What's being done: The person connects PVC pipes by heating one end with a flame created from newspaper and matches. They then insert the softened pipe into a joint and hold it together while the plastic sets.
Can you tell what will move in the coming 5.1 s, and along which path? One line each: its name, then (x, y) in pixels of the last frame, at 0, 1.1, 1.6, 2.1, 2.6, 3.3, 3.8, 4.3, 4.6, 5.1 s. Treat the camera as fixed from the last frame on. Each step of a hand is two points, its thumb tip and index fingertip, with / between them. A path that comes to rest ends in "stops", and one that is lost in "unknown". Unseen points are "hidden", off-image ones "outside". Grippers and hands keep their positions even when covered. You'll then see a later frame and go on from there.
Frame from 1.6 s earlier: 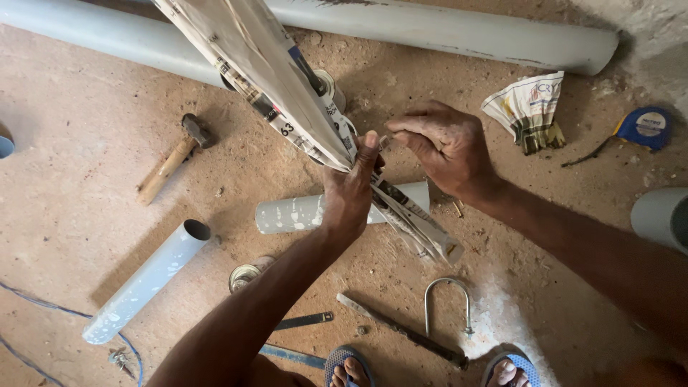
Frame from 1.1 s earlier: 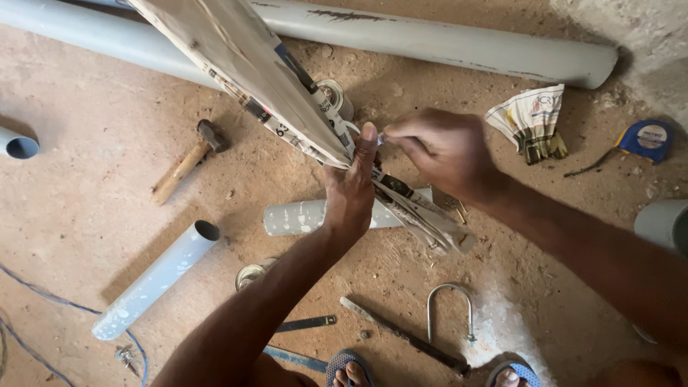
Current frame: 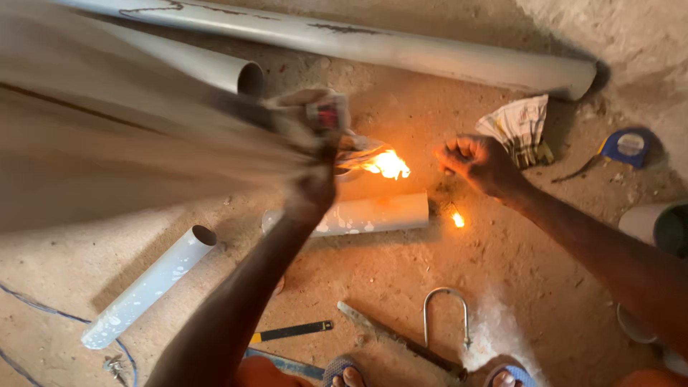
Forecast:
rolled newspaper: (231, 134) (523, 250) (565, 237) (600, 270) (564, 268) (556, 262) (559, 260) (553, 256) (550, 254) (543, 251)
small tin can with white label: (332, 111) (332, 111) (332, 111) (333, 103) (273, 128) stops
matchbox: (326, 114) hidden hidden (571, 304) stops
left hand: (322, 122)/(312, 105) (514, 223)/(514, 218) (390, 193)/(396, 171) (324, 118)/(321, 74) (324, 180)/(298, 151) (379, 219)/(381, 180) (375, 223)/(379, 185) (375, 226)/(369, 191) (376, 226)/(372, 188) (373, 228)/(370, 182)
right hand: (443, 159)/(447, 156) (513, 184)/(504, 176) (520, 182)/(518, 189) (549, 217)/(548, 216) (511, 218)/(513, 217) (494, 222)/(486, 207) (493, 209)/(490, 193) (491, 210)/(485, 197) (495, 209)/(486, 196) (488, 213)/(485, 201)

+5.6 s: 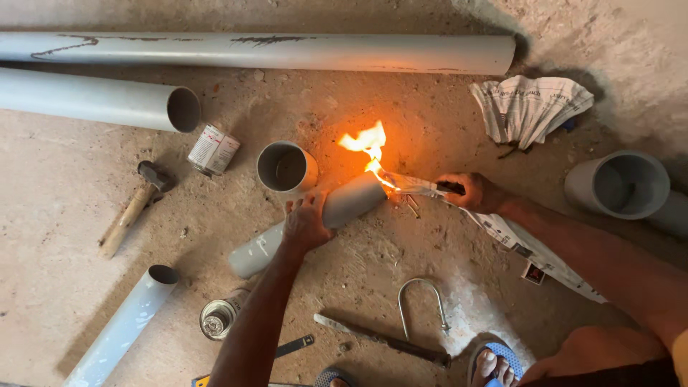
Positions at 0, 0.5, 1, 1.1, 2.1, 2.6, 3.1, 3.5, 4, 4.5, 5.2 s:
rolled newspaper: (497, 227) (495, 227) (495, 228) (497, 231) (490, 227) (487, 227) stops
left hand: (336, 229)/(326, 189) (325, 241)/(321, 197) stops

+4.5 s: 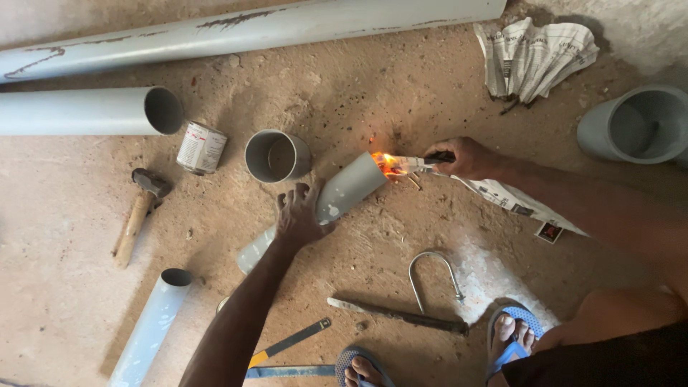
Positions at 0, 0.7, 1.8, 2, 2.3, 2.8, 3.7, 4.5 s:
rolled newspaper: (490, 191) (489, 192) (487, 193) (485, 192) (483, 191) (482, 191) (477, 190) (493, 175)

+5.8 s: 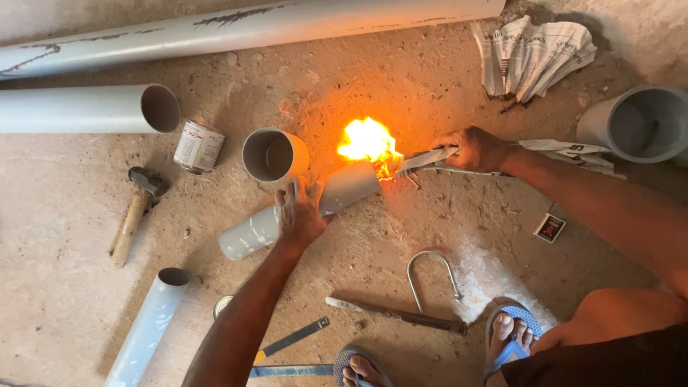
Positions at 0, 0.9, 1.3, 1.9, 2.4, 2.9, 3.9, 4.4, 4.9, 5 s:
rolled newspaper: (505, 159) (499, 162) (499, 161) (497, 161) (495, 164) (497, 166) (488, 167) (485, 165) stops
left hand: (335, 214)/(321, 175) (370, 198)/(347, 167) (373, 196)/(347, 169) (348, 216)/(326, 178) (353, 218)/(328, 178) (373, 210)/(349, 174) (343, 220)/(328, 180) (365, 211)/(361, 174) (340, 221)/(334, 177) (345, 222)/(336, 177)
right hand: (446, 162)/(433, 150) (438, 172)/(430, 159) (436, 168)/(426, 156) (432, 170)/(422, 157) (427, 173)/(419, 157) (430, 179)/(422, 164) (451, 194)/(434, 150) (438, 178)/(424, 158) stops

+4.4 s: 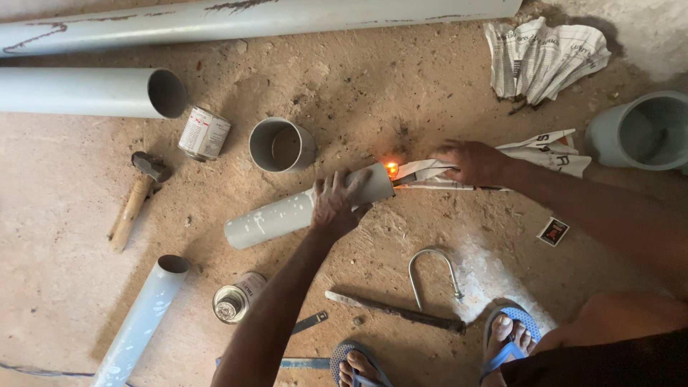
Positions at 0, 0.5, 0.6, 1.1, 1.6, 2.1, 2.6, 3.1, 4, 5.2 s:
short gray PVC pipe with white spots: (308, 206) (308, 207) (311, 209) (313, 216) (313, 218) (314, 222) (313, 216) (314, 218) (316, 210) (311, 205)
left hand: (370, 208)/(368, 170) (345, 216)/(341, 172) (349, 217)/(342, 171) (361, 216)/(358, 172) (365, 215)/(353, 172) (376, 204)/(353, 172) (336, 229)/(328, 180) (330, 234)/(318, 182) (327, 232)/(318, 182) (324, 224)/(313, 176)

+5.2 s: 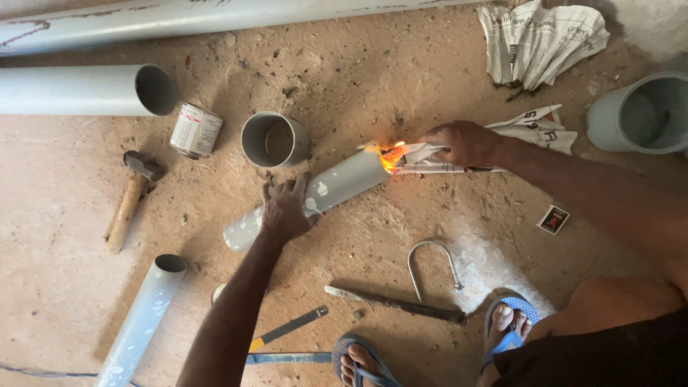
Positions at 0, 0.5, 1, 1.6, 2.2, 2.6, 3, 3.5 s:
rolled newspaper: (484, 147) (485, 148) (483, 148) (485, 150) (502, 156) (495, 183) (503, 174) (503, 174)
short gray PVC pipe with white spots: (306, 200) (305, 199) (308, 198) (304, 201) (305, 206) (151, 295) outside outside
left hand: (320, 218)/(307, 170) (328, 216)/(313, 170) (332, 218)/(317, 167) (376, 171)/(362, 148) (316, 227)/(311, 181) (188, 253)/(181, 250) outside/(110, 382) outside
right hand: (437, 157)/(422, 143) (435, 159)/(422, 145) (434, 160)/(422, 148) (434, 165)/(420, 146) (450, 164)/(436, 146) (478, 206)/(452, 153) outside outside

